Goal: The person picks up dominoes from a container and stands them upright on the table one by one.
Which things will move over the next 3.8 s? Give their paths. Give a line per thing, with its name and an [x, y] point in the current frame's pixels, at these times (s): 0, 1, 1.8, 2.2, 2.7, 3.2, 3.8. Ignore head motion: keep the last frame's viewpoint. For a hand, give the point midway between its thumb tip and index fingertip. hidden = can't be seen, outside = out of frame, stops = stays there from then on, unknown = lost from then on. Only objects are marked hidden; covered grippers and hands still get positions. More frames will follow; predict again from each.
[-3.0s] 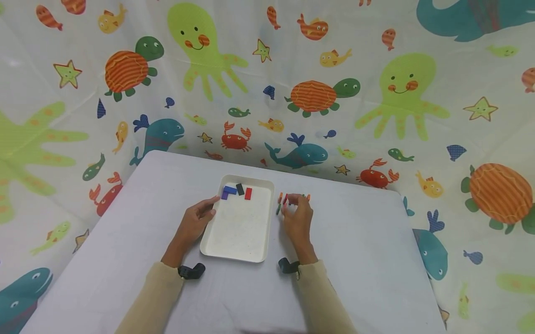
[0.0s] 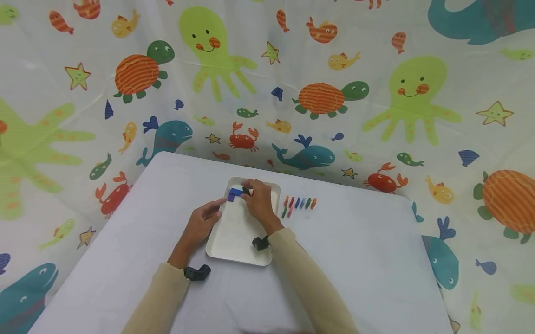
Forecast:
blue domino: [236, 192] [235, 188] [237, 187] [243, 184] [247, 183] stops

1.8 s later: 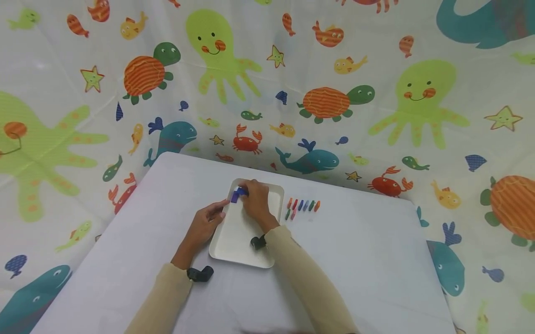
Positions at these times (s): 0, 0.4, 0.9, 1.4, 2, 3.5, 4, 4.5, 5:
blue domino: [241, 191] [247, 188] [251, 187] [251, 188] [252, 187] [258, 183] [263, 183] [270, 184] [279, 188]
right hand: [236, 189] [241, 187] [243, 186] [244, 187] [245, 186] [251, 180] [256, 179] [264, 181] [273, 186]

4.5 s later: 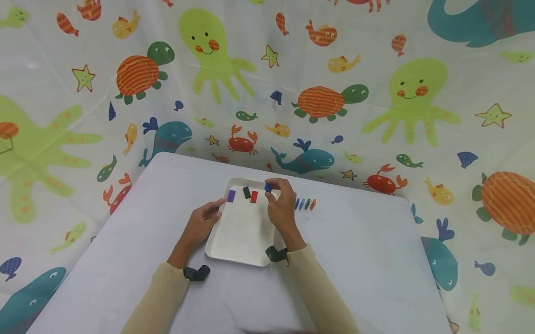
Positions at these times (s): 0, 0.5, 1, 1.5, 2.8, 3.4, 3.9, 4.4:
blue domino: [268, 187] [277, 190] [287, 195] [294, 200] [299, 210] [297, 213] stops
right hand: [262, 185] [271, 189] [282, 193] [288, 197] [295, 211] stops

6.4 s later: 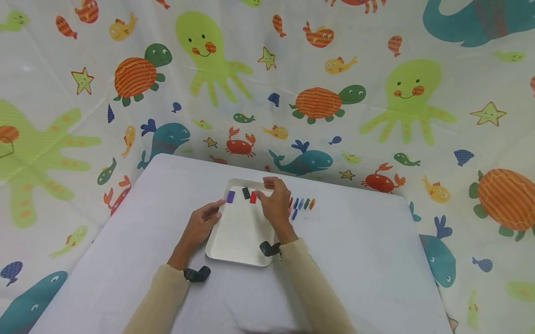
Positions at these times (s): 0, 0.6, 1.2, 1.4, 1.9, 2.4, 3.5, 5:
red domino: [253, 198] [253, 198] [256, 198] [255, 198] [253, 199] [252, 197] [265, 189] [302, 197]
right hand: [255, 182] [249, 186] [248, 195] [248, 197] [247, 199] [245, 196] [258, 188] [297, 196]

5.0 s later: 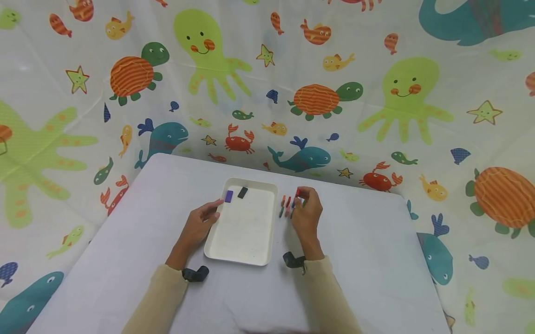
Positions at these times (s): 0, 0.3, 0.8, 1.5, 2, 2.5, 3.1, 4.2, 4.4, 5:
red domino: [298, 193] [303, 199] [301, 204] [300, 212] [300, 214] stops
right hand: [293, 192] [298, 197] [298, 204] [297, 211] [296, 214] [297, 212] [283, 194] [244, 188] [241, 189] [237, 190]

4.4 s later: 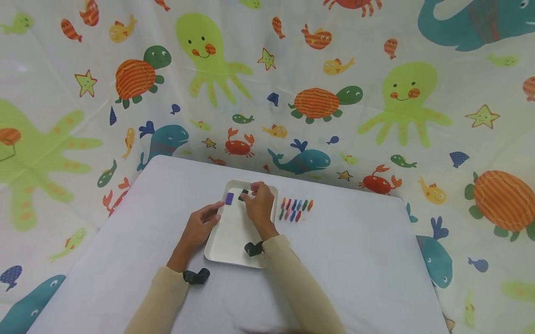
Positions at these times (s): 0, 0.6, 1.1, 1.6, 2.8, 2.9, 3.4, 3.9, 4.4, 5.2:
black domino: [243, 194] [244, 193] [244, 196] [245, 201] [255, 191] [257, 190] [271, 191] [285, 193] [297, 195] [313, 204]
right hand: [242, 189] [237, 191] [241, 195] [240, 200] [249, 189] [251, 189] [264, 190] [278, 193] [291, 194] [308, 203]

